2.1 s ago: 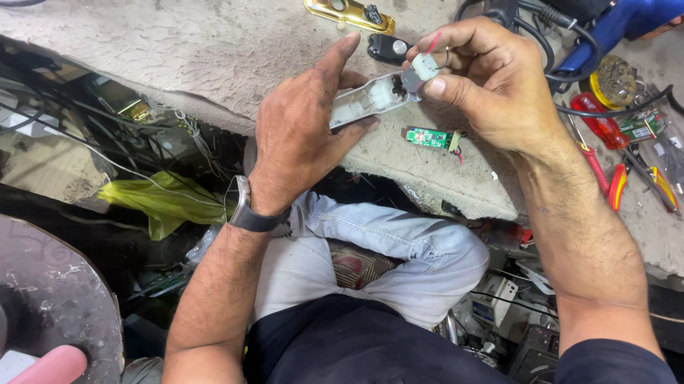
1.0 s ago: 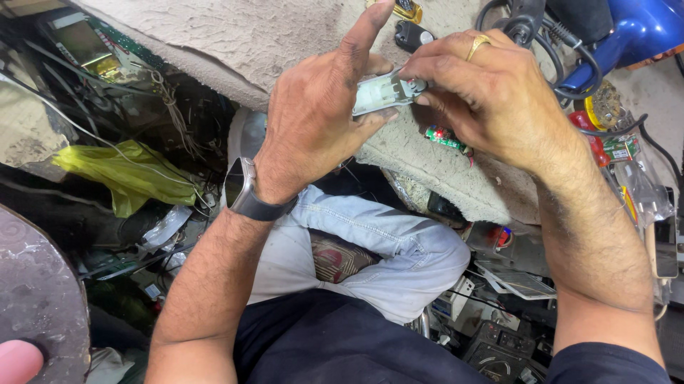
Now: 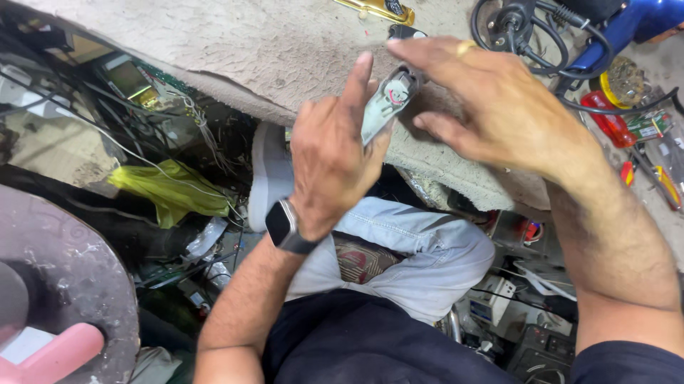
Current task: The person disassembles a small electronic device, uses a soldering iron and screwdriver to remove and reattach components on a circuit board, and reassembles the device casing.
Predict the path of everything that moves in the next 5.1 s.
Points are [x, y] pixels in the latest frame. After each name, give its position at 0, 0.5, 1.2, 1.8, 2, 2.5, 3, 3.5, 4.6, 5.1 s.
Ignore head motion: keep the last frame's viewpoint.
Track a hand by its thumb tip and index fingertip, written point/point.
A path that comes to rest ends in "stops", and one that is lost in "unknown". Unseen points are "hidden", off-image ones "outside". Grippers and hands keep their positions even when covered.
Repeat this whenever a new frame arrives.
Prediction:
silver trimmer housing: [384, 107] [385, 193] [404, 263] [402, 244] [410, 210] [397, 87] [386, 92] [383, 94] [405, 85] [405, 85]
small motor with red wire: [398, 91] [394, 173] [411, 250] [412, 232] [428, 192] [419, 85] hidden hidden [421, 82] [421, 82]
left hand: [385, 126]/[359, 57] [378, 234]/[356, 212] [392, 295]/[381, 271] [389, 278]/[377, 255] [387, 240]/[378, 229] [368, 112]/[381, 52] [374, 116]/[376, 51] [372, 113]/[370, 47] [432, 143]/[458, 99] [439, 142]/[476, 88]
right hand: [425, 119]/[411, 64] [438, 214]/[415, 180] [416, 246]/[394, 240] [436, 239]/[397, 233] [438, 220]/[411, 217] [453, 108]/[456, 86] [418, 93]/[424, 86] [407, 83]/[427, 75] [456, 162]/[494, 92] [472, 150]/[513, 104]

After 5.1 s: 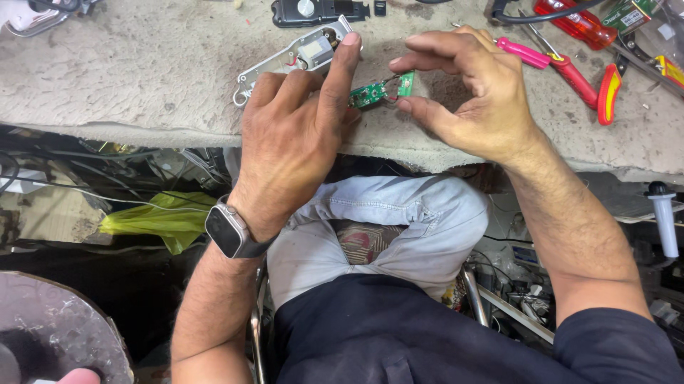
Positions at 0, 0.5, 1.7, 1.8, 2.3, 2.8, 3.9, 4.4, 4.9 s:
green circuit board with wires: [374, 94] [358, 116] [381, 113] [381, 114] [370, 115] [381, 113] [376, 105] [380, 102] [390, 98]
left hand: [351, 111]/[343, 44] [338, 132]/[325, 78] [367, 121]/[365, 100] [371, 116]/[369, 104] [358, 108]/[355, 97] [372, 123]/[375, 64] [369, 121]/[363, 116] [372, 111]/[368, 103] [385, 114]/[380, 100]
right hand: [396, 107]/[411, 44] [398, 129]/[399, 47] [392, 102]/[392, 54] [390, 101]/[393, 59] [393, 97]/[397, 63] [391, 97]/[392, 58] [387, 112]/[394, 74] [393, 106]/[383, 86] [396, 104]/[388, 89]

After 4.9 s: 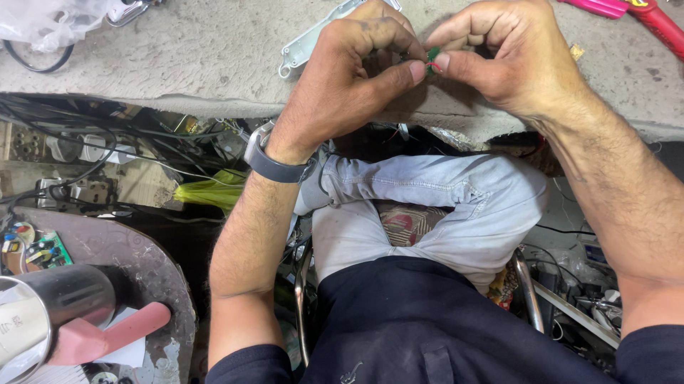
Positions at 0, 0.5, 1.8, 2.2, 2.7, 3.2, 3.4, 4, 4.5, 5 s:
green circuit board with wires: [431, 59] [432, 59] [309, 17] [315, 26] [313, 20] [316, 25] [316, 25] [316, 27] [314, 25] [313, 31]
left hand: [422, 72]/[417, 57] [424, 71]/[420, 59] [292, 48]/outside [302, 53]/outside [301, 47]/outside [306, 51]/outside [306, 51]/outside [309, 52]/outside [303, 50]/outside [308, 52]/outside
right hand: [438, 65]/[429, 49] [439, 64]/[432, 51] [361, 7]/outside [370, 28]/outside [377, 28]/outside [375, 32]/outside [369, 45]/outside stops

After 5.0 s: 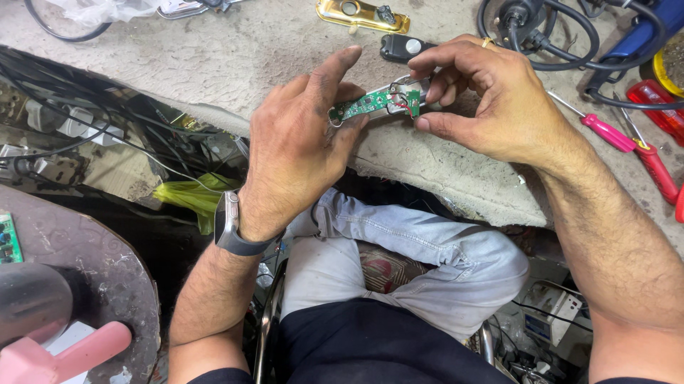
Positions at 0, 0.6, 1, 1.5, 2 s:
green circuit board with wires: [374, 102] [376, 105] [376, 106] [374, 103] [440, 154]
left hand: [364, 119]/[351, 55] [367, 125]/[351, 61] [365, 123]/[352, 63] [364, 122]/[344, 59] [417, 171]/[422, 121]
right hand: [419, 126]/[411, 68] [420, 128]/[413, 71] [419, 128]/[411, 71] [419, 133]/[411, 69] [516, 136]/[526, 80]

